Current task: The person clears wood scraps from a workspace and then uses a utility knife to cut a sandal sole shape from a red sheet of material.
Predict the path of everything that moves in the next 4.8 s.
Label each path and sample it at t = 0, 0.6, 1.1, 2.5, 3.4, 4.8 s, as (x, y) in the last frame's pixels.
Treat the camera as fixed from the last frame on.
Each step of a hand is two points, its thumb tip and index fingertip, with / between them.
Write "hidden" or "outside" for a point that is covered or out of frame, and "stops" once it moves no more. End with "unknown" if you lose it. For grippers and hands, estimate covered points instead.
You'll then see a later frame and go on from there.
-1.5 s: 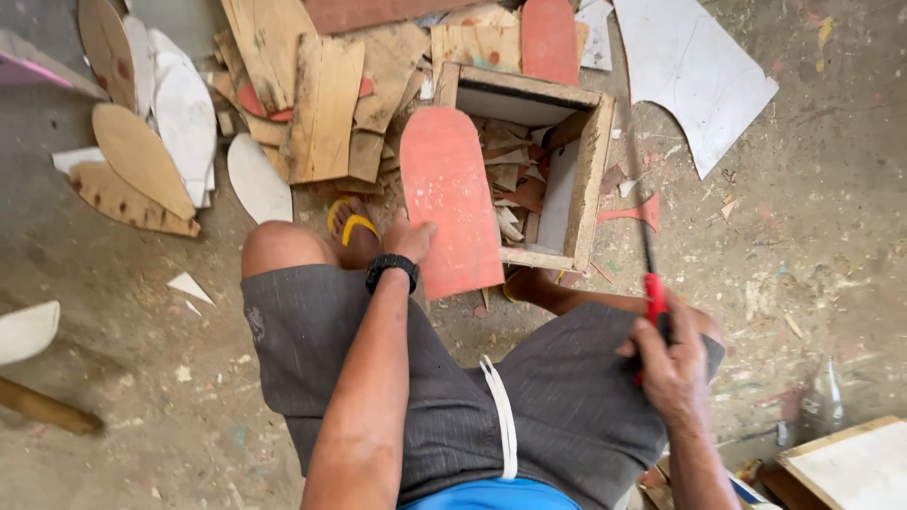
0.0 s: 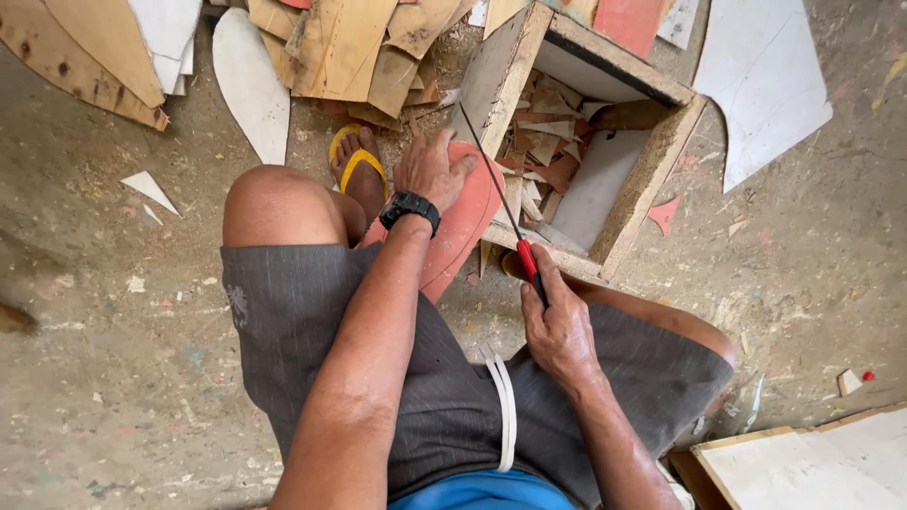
red-handled hand saw: (516, 231) (663, 322) (699, 301) (684, 296) (679, 276) (676, 274)
red rounded sheet with traced outline: (442, 220) (521, 241) (572, 257) (584, 251) stops
left hand: (471, 159)/(454, 135) (570, 204)/(557, 162) (642, 220)/(620, 205) (661, 220)/(635, 215) stops
right hand: (527, 286)/(532, 244) (649, 376)/(669, 344) (684, 344)/(705, 317) (674, 340)/(692, 314) (677, 309)/(679, 283) (674, 307)/(678, 279)

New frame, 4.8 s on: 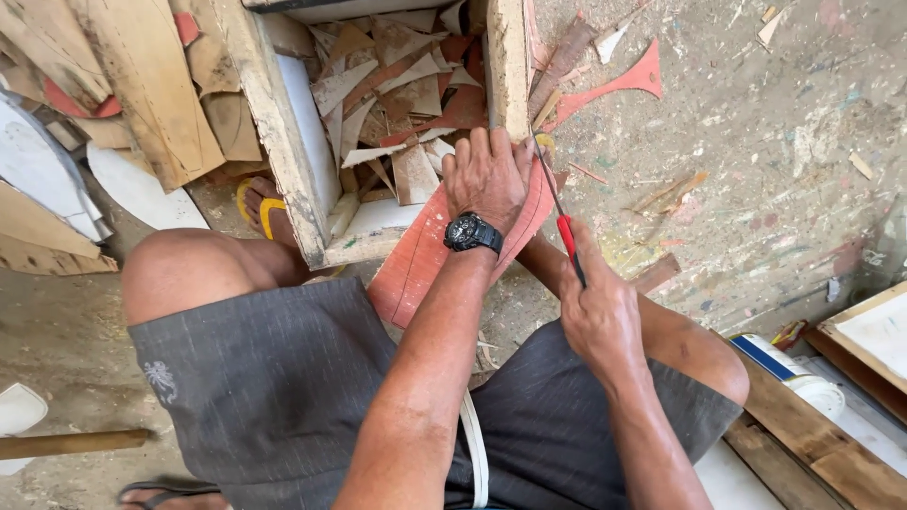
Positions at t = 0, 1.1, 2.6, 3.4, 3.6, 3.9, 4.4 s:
red-handled hand saw: (561, 215) (554, 199) (548, 208) (545, 198) (549, 190) (551, 186) (554, 197)
left hand: (533, 144)/(502, 153) (533, 140)/(505, 154) (526, 191)/(502, 158) (529, 186)/(499, 158) (534, 183)/(501, 153) (535, 173)/(504, 150) (536, 174)/(507, 149)
right hand: (568, 263)/(571, 217) (554, 243)/(560, 199) (546, 273)/(556, 228) (537, 246)/(548, 201) (543, 235)/(552, 187) (549, 231)/(554, 182) (553, 247)/(561, 192)

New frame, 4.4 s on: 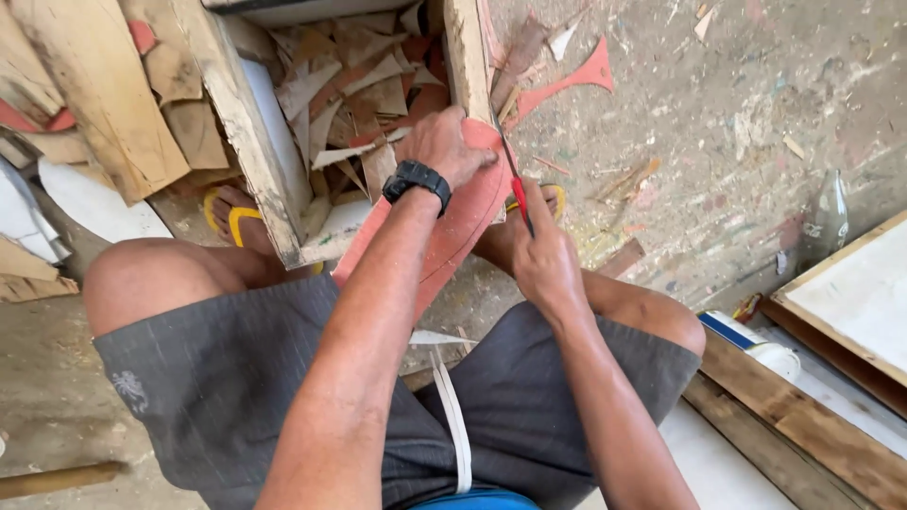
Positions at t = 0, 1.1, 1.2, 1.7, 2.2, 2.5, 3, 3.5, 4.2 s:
red-handled hand saw: (516, 180) (510, 174) (512, 170) (504, 152) (505, 155) (550, 197) (536, 242) (517, 201) (514, 187)
right hand: (518, 227)/(522, 176) (511, 217)/(517, 173) (513, 223)/(517, 179) (501, 187)/(503, 146) (507, 192)/(509, 147) (559, 267)/(564, 218) (544, 303)/(552, 255) (517, 245)/(525, 199) (517, 232)/(520, 187)

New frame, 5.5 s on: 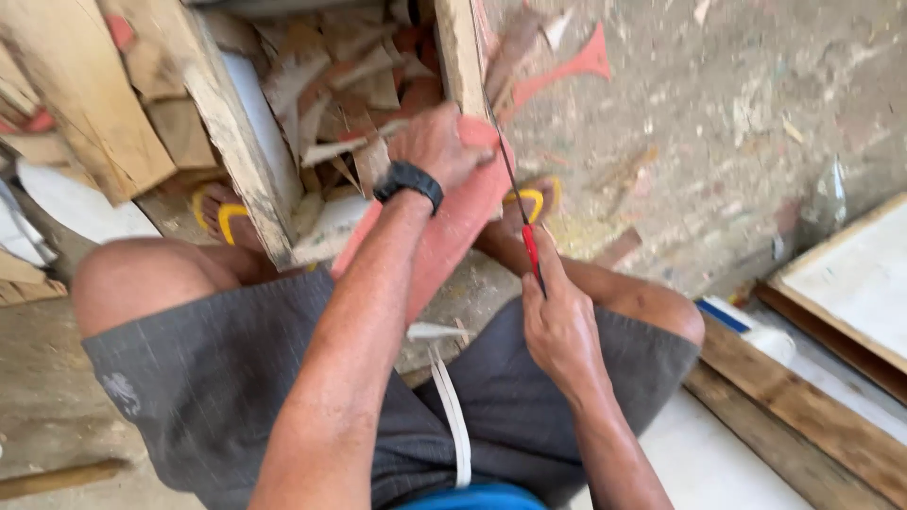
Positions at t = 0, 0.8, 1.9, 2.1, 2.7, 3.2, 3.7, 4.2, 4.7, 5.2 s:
red-handled hand saw: (524, 222) (516, 189) (525, 205) (524, 219) (512, 198) (520, 215) (535, 253) (520, 220) (513, 196) (510, 189)
left hand: (494, 157)/(461, 137) (487, 157)/(455, 116) (498, 170)/(458, 123) (493, 162)/(458, 122) (494, 171)/(457, 131) (495, 168)/(458, 124) (492, 172)/(455, 129) (496, 173)/(456, 135) (496, 173)/(454, 131) (495, 164)/(449, 129)
right hand: (529, 276)/(531, 222) (511, 234)/(519, 181) (527, 256)/(532, 208) (526, 273)/(534, 225) (513, 241)/(517, 195) (521, 264)/(532, 221) (539, 316)/(547, 263) (516, 272)/(524, 220) (508, 241)/(516, 193) (508, 238)/(513, 186)

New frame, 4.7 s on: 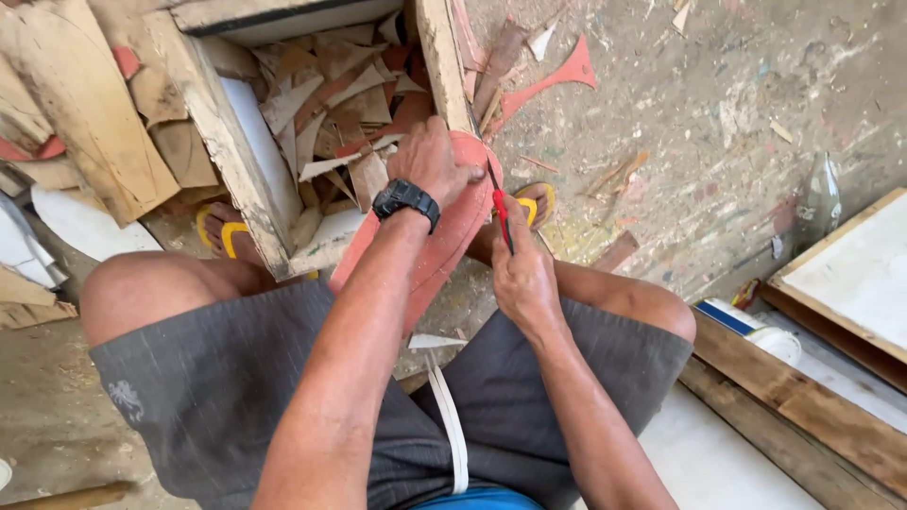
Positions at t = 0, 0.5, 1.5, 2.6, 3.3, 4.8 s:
red-handled hand saw: (499, 198) (494, 191) (523, 261) (495, 192) (514, 242) (493, 196)
right hand: (496, 241)/(502, 195) (494, 237)/(498, 188) (531, 324)/(538, 270) (496, 241)/(499, 191) (523, 297)/(520, 244) (497, 237)/(498, 188)

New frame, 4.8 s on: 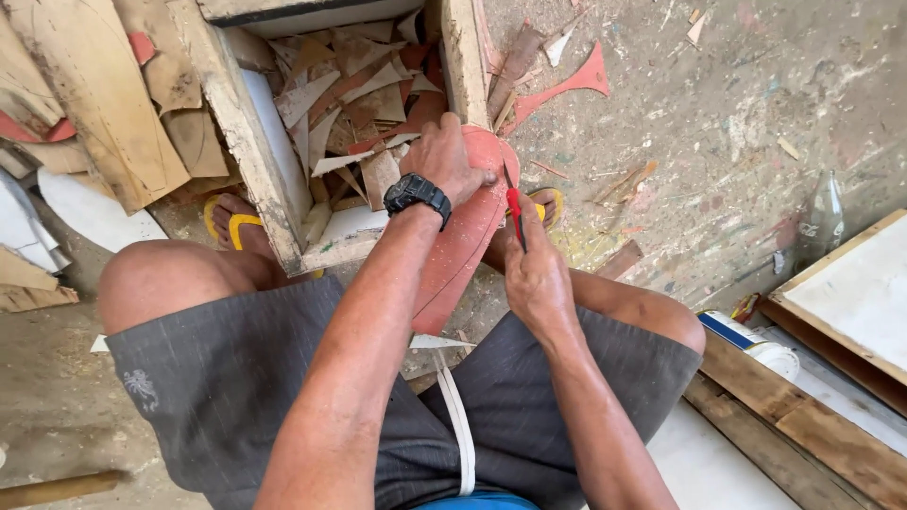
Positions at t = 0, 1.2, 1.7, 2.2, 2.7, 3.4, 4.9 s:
red-handled hand saw: (512, 198) (511, 207) (509, 192) (511, 191) (529, 253) (529, 251) (533, 266)
left hand: (499, 184)/(457, 137) (497, 182)/(455, 139) (495, 172)/(459, 123) stops
right hand: (514, 240)/(517, 191) (508, 250)/(516, 205) (506, 239)/(513, 191) (507, 238)/(513, 190) (533, 315)/(541, 263) (534, 311)/(540, 257) (535, 324)/(543, 269)

